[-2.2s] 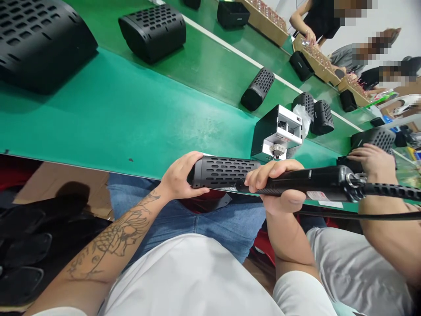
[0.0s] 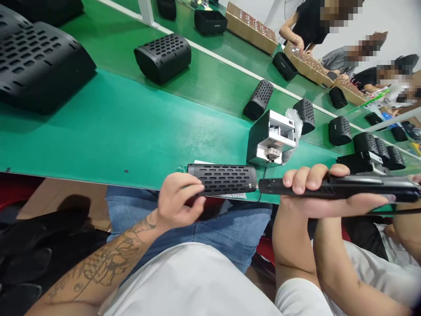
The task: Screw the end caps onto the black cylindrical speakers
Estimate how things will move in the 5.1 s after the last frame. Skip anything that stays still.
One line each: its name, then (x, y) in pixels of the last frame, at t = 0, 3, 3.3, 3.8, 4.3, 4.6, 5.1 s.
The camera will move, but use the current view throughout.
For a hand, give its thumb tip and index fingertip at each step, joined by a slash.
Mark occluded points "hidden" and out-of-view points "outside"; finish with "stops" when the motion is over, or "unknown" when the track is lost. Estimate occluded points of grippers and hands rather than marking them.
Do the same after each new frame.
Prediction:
black electric screwdriver: (342, 187) (218, 200) (341, 175) (321, 146) (342, 203) (317, 197) (314, 200)
black cylindrical speaker: (222, 179) (209, 180) (218, 182) (221, 184) (227, 178) stops
left hand: (202, 195)/(204, 183) (205, 197)/(198, 168) (214, 233)/(206, 211) (215, 199)/(239, 179) (203, 189)/(216, 161) stops
right hand: (388, 202)/(333, 171) (185, 242)/(197, 201) (350, 180)/(313, 161) (319, 135)/(304, 139) (367, 225)/(319, 190) (319, 205)/(294, 187) (308, 210)/(288, 194)

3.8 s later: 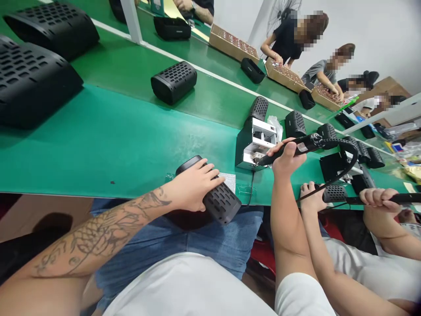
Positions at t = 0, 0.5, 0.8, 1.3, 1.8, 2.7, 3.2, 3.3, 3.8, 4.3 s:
black electric screwdriver: (296, 148) (308, 197) (291, 193) (286, 196) (283, 196) (309, 171) (259, 188) (255, 186) (252, 195) (305, 150)
left hand: (205, 206)/(227, 184) (193, 197)/(204, 168) (194, 197)/(205, 169) (194, 198)/(204, 170) (195, 199)/(205, 169) (193, 201)/(187, 166) (193, 199)/(188, 167) (193, 200)/(188, 167) (194, 202)/(189, 169) (195, 204)/(191, 173)
right hand: (292, 138)/(283, 143) (327, 214)/(290, 188) (291, 201)/(272, 187) (281, 206)/(267, 194) (275, 212)/(264, 199) (320, 167)/(294, 161) (255, 195)/(241, 186) (249, 193)/(239, 187) (234, 214)/(228, 196) (311, 140)/(297, 141)

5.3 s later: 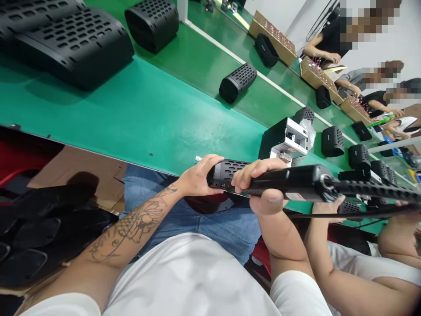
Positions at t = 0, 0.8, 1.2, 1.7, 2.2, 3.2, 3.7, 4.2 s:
black electric screwdriver: (286, 183) (270, 180) (338, 152) (333, 153) (349, 181) (332, 195) (326, 197) (361, 168)
black cylindrical speaker: (232, 175) (234, 174) (212, 90) (232, 53) (241, 69) stops
black cylindrical speaker: (238, 83) (238, 83) (238, 83) (238, 83) (277, 77) (241, 174) stops
left hand: (223, 192)/(224, 159) (222, 190)/(224, 161) (197, 124)/(165, 94) (226, 67)/(198, 52) (242, 103)/(231, 81) (211, 184)/(218, 156) stops
right hand: (269, 196)/(253, 179) (259, 211)/(242, 184) (357, 140)/(334, 144) (332, 145)/(322, 150) (359, 184)/(334, 172) (328, 200)/(308, 188) (313, 208)/(299, 193) (369, 166)/(342, 160)

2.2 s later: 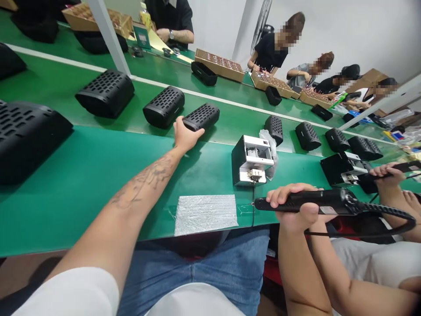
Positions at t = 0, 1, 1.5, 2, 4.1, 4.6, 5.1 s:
black electric screwdriver: (306, 202) (288, 235) (281, 240) (315, 181) hidden (288, 170) (259, 299)
black cylindrical speaker: (201, 119) (204, 218) (203, 218) (204, 217) (205, 219) (211, 215) (210, 218)
left hand: (200, 134)/(183, 118) (185, 235)/(183, 201) (185, 237)/(183, 202) (188, 237)/(184, 203) (190, 236)/(186, 202) (195, 234)/(190, 198) (197, 237)/(191, 198)
right hand: (315, 206)/(292, 193) (283, 246)/(267, 227) (271, 260)/(259, 237) (319, 180)/(299, 173) unknown

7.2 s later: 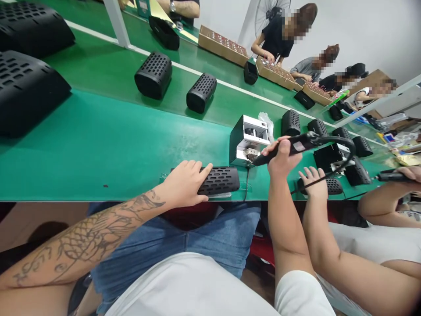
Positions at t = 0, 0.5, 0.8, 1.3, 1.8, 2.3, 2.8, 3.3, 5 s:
black electric screwdriver: (287, 148) (283, 178) (277, 180) (274, 181) (286, 175) (277, 147) (281, 147) (289, 154) hidden
left hand: (204, 195)/(210, 167) (202, 196)/(210, 167) (202, 196)/(210, 167) (203, 196)/(210, 168) (203, 197)/(209, 168) (187, 194)/(185, 163) (188, 199)/(181, 164) (189, 199)/(179, 164) (200, 214)/(202, 215)
right hand: (288, 136)/(281, 142) (275, 175)/(266, 174) (266, 180)/(263, 179) (261, 186)/(260, 184) (284, 175)/(269, 173) (277, 136)/(273, 143) (282, 135)/(275, 143) (295, 142)/(284, 146) unknown

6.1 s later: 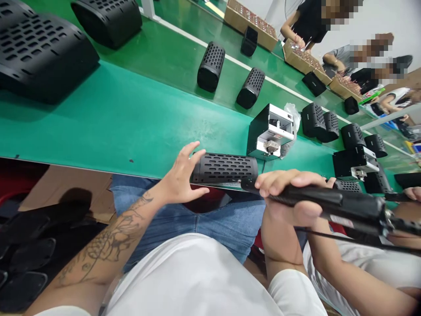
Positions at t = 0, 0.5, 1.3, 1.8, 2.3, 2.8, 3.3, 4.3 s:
black electric screwdriver: (319, 202) (277, 163) (326, 159) (317, 135) (290, 178) (238, 163) (281, 159) (337, 153)
black cylindrical speaker: (224, 169) (220, 169) (222, 168) (223, 167) (221, 170) (213, 168) (212, 171) (223, 167)
left hand: (209, 189)/(208, 155) (203, 184)/(204, 152) (203, 182)/(204, 152) (203, 182)/(203, 151) (204, 184)/(205, 150) (206, 185)/(206, 150) (208, 187)/(202, 153) (224, 182)/(234, 154)
right hand: (314, 215)/(291, 192) (258, 168)/(256, 167) (324, 153)/(302, 153) (309, 122)/(302, 131) (286, 194)/(259, 173) (204, 180)/(211, 171) unknown

